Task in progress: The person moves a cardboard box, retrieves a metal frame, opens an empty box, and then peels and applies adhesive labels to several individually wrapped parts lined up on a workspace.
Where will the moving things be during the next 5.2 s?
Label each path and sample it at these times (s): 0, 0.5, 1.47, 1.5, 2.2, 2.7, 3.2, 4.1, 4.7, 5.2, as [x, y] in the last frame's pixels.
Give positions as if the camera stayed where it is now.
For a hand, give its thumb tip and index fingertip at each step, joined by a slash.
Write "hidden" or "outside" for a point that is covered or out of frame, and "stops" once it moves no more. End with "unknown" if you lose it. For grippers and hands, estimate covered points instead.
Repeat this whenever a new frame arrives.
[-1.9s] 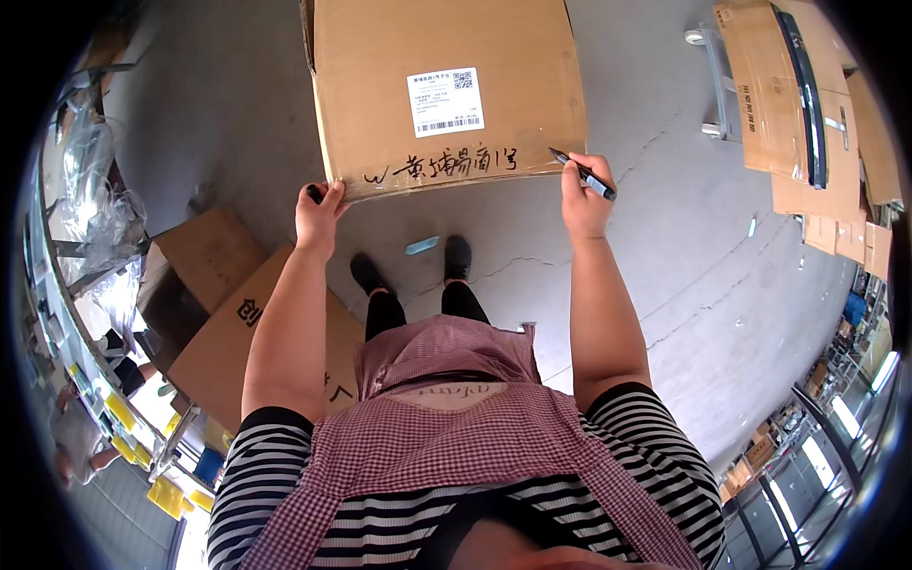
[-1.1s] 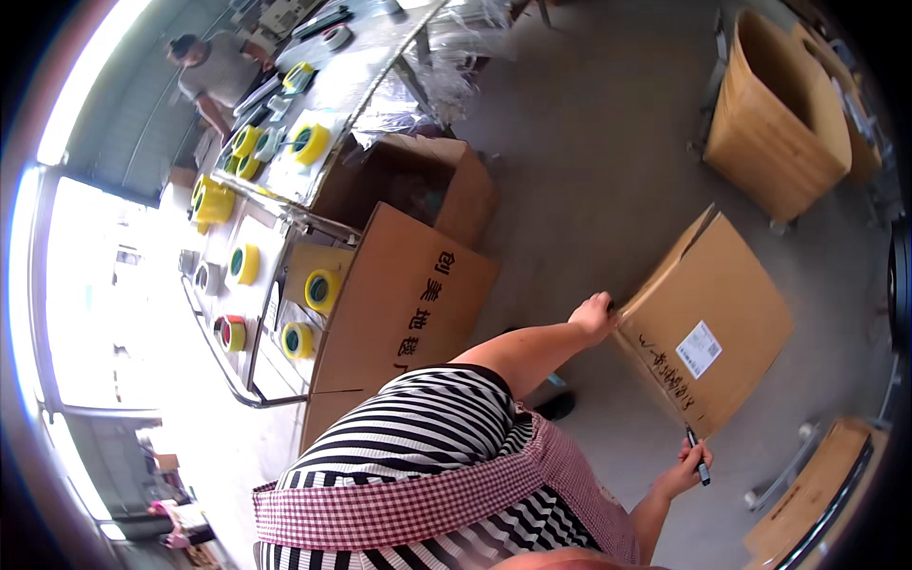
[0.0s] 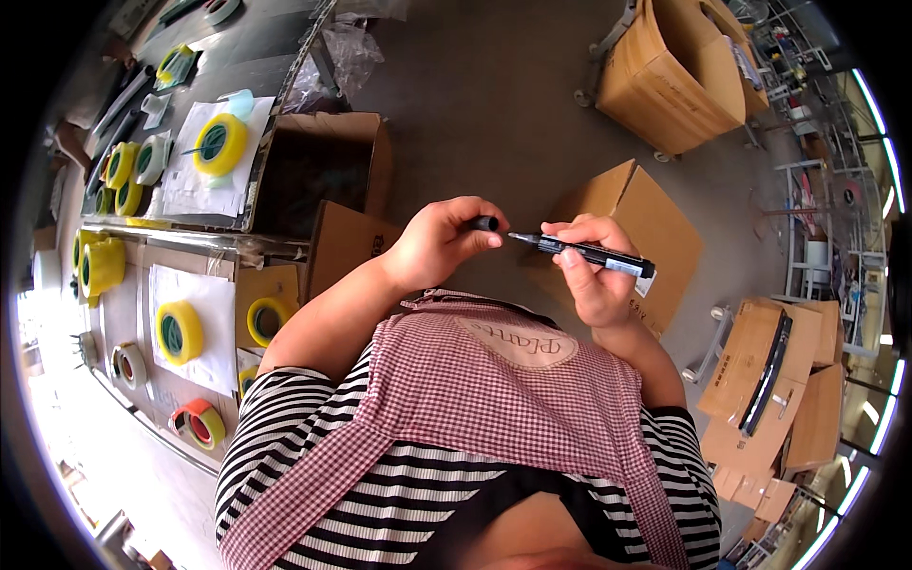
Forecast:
cardboard box with white label and handwriting: [634, 239] [634, 239] [634, 239] [634, 239] [634, 239] [659, 253] [663, 251] [645, 123] [667, 66] [667, 66]
black marker: [584, 254] [518, 228] [187, 175] [191, 166] hidden hidden hidden hidden hidden hidden
left hand: [499, 242]/[500, 230] [472, 242]/[470, 218] [199, 171]/[173, 156] [198, 176]/[172, 159] [452, 184]/[445, 164] [434, 107]/[424, 104] [566, 84]/[564, 83] outside outside outside
right hand: [559, 247]/[562, 234] [500, 221]/[498, 215] [548, 282]/[548, 275] [557, 288]/[557, 281] [624, 225]/[636, 222] [598, 180]/[616, 184] [602, 211]/[604, 214] [574, 137]/[572, 142] [571, 48]/[570, 52] outside/[600, 4]

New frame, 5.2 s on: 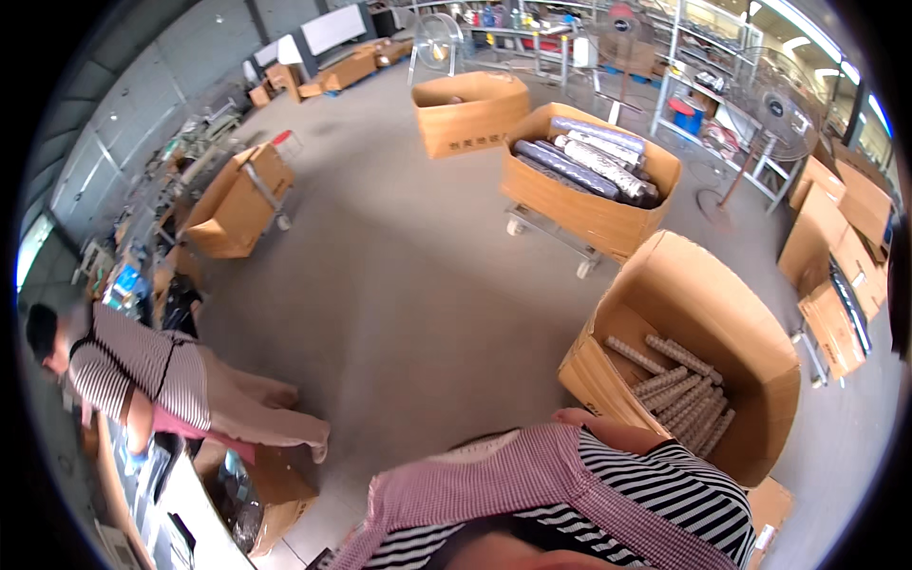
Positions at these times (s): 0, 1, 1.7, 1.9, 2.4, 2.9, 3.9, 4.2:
left hand: [386, 504]/[377, 502] [373, 272]/[371, 278] [409, 143]/[406, 144] [389, 161]/[385, 165] [434, 107]/[433, 109] [417, 116]/[414, 119] [490, 86]/[490, 89] [479, 92]/[478, 96]
right hand: [548, 425]/[550, 417] [505, 206]/[508, 205] [526, 171]/[530, 175] [512, 108]/[516, 111] [511, 99]/[514, 101] [532, 103]/[537, 106] [592, 91]/[594, 98] [581, 102]/[587, 105]

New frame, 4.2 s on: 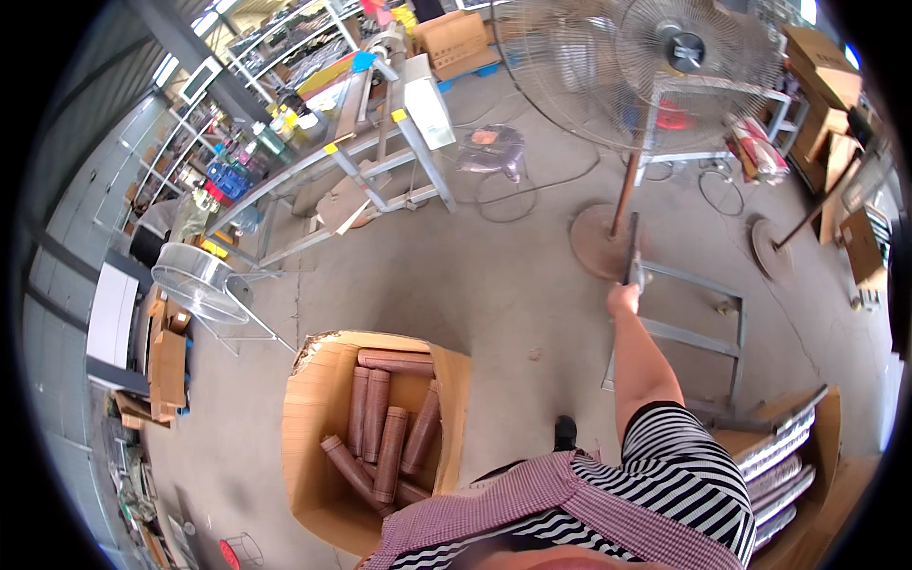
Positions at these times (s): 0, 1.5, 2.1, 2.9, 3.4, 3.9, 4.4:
gray metal frame trolley: [677, 331] [564, 513] [559, 549] outside outside outside outside
left hand: [445, 495]/[439, 486] outside outside outside outside outside unknown
right hand: [608, 298]/[618, 293] outside outside outside unknown

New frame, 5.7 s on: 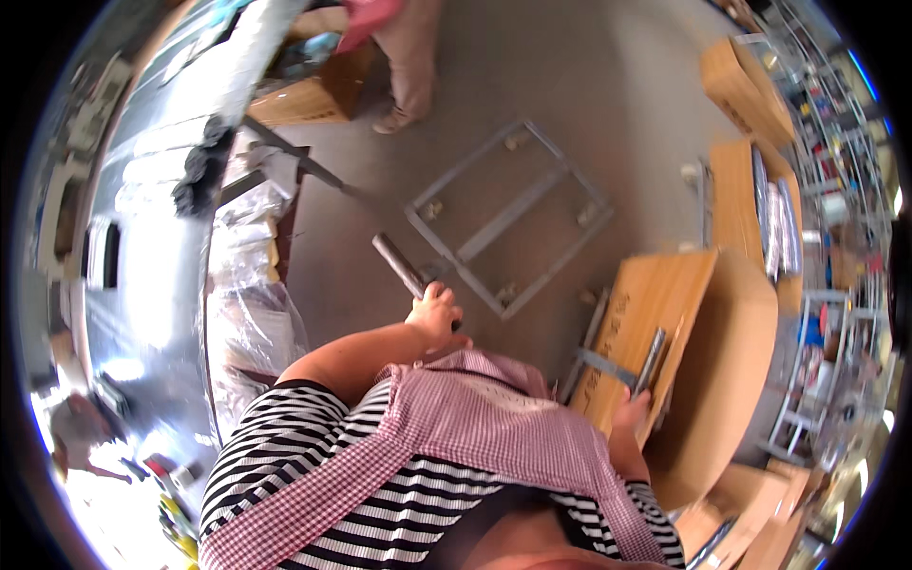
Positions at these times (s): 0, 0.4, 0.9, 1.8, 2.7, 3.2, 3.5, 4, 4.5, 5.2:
cardboard box with white label and handwriting: [538, 540] [538, 540] [538, 540] [538, 540] [538, 540] [538, 540] [533, 545] [511, 531] [480, 501] [330, 493]
gray metal frame trolley: [509, 217] [479, 236] [459, 238] stops
left hand: [465, 347]/[457, 321] [397, 361]/[387, 347] [408, 366]/[405, 346] outside [352, 541]/[336, 536] [301, 482]/[298, 466] [315, 457]/[315, 440] [321, 453]/[323, 435] [353, 461]/[361, 427] [363, 400]/[415, 395]
right hand: [627, 390]/[645, 391] [640, 389]/[653, 391] [548, 362]/[559, 326] [397, 456]/[378, 439] [509, 477]/[512, 458] [480, 522]/[488, 500] [480, 511]/[497, 498] [508, 516]/[518, 507] [567, 528]/[595, 521] outside

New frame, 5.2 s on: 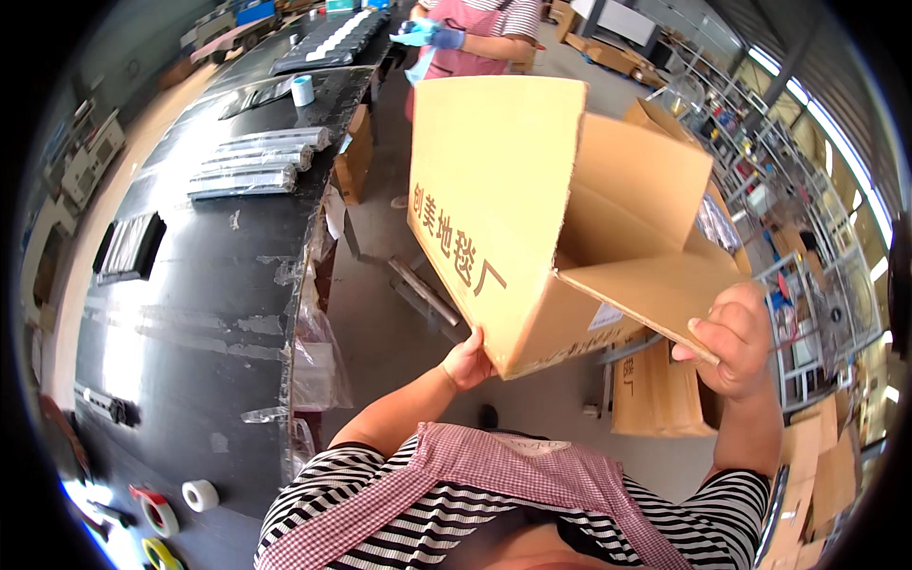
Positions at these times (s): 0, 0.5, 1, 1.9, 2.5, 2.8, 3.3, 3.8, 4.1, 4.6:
cardboard box with white label and handwriting: [549, 228] [496, 234] [492, 259] [497, 231] [497, 231] hidden hidden hidden hidden hidden
gray metal frame trolley: [430, 292] [430, 292] [456, 301] [471, 281] hidden hidden hidden hidden hidden hidden
left hand: [475, 322]/[510, 322] [491, 368]/[486, 367] [444, 335]/[415, 334] [444, 332]/[448, 317] [397, 460]/[383, 458] [342, 564]/[342, 563] outside outside outside outside
right hand: [667, 356]/[697, 331] [564, 333]/[565, 332] [510, 343]/[509, 328] [498, 305]/[512, 297] [467, 307]/[461, 295] [404, 387]/[391, 377] outside outside outside outside

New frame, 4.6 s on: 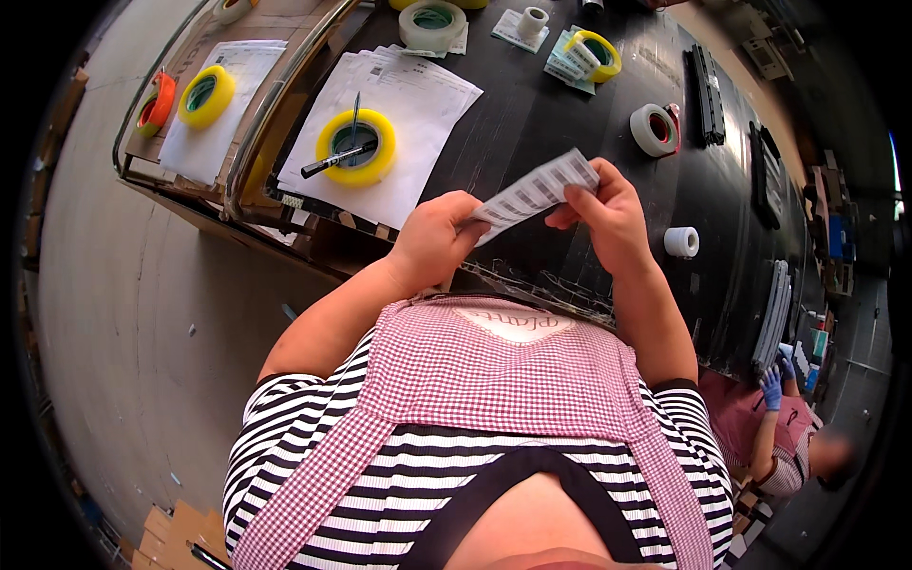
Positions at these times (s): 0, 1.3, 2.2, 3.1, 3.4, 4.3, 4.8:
strip of barcode labels: [533, 195] [488, 195] [471, 147] [404, 189] [399, 181] stops
blue pen: [356, 117] [356, 117] [356, 117] [360, 120] [479, 95] [475, 113] [462, 137]
left hand: [489, 235]/[490, 216] [475, 187]/[483, 180] [445, 154]/[461, 150] [383, 236]/[397, 234] [385, 204]/[397, 203] [384, 198]/[395, 198] [377, 198]/[390, 200]
right hand: [568, 190]/[569, 186] [492, 218]/[483, 204] [457, 205]/[444, 189] [376, 127]/[352, 114] [471, 76]/[476, 69] [458, 113]/[465, 116] [467, 130]/[467, 119]

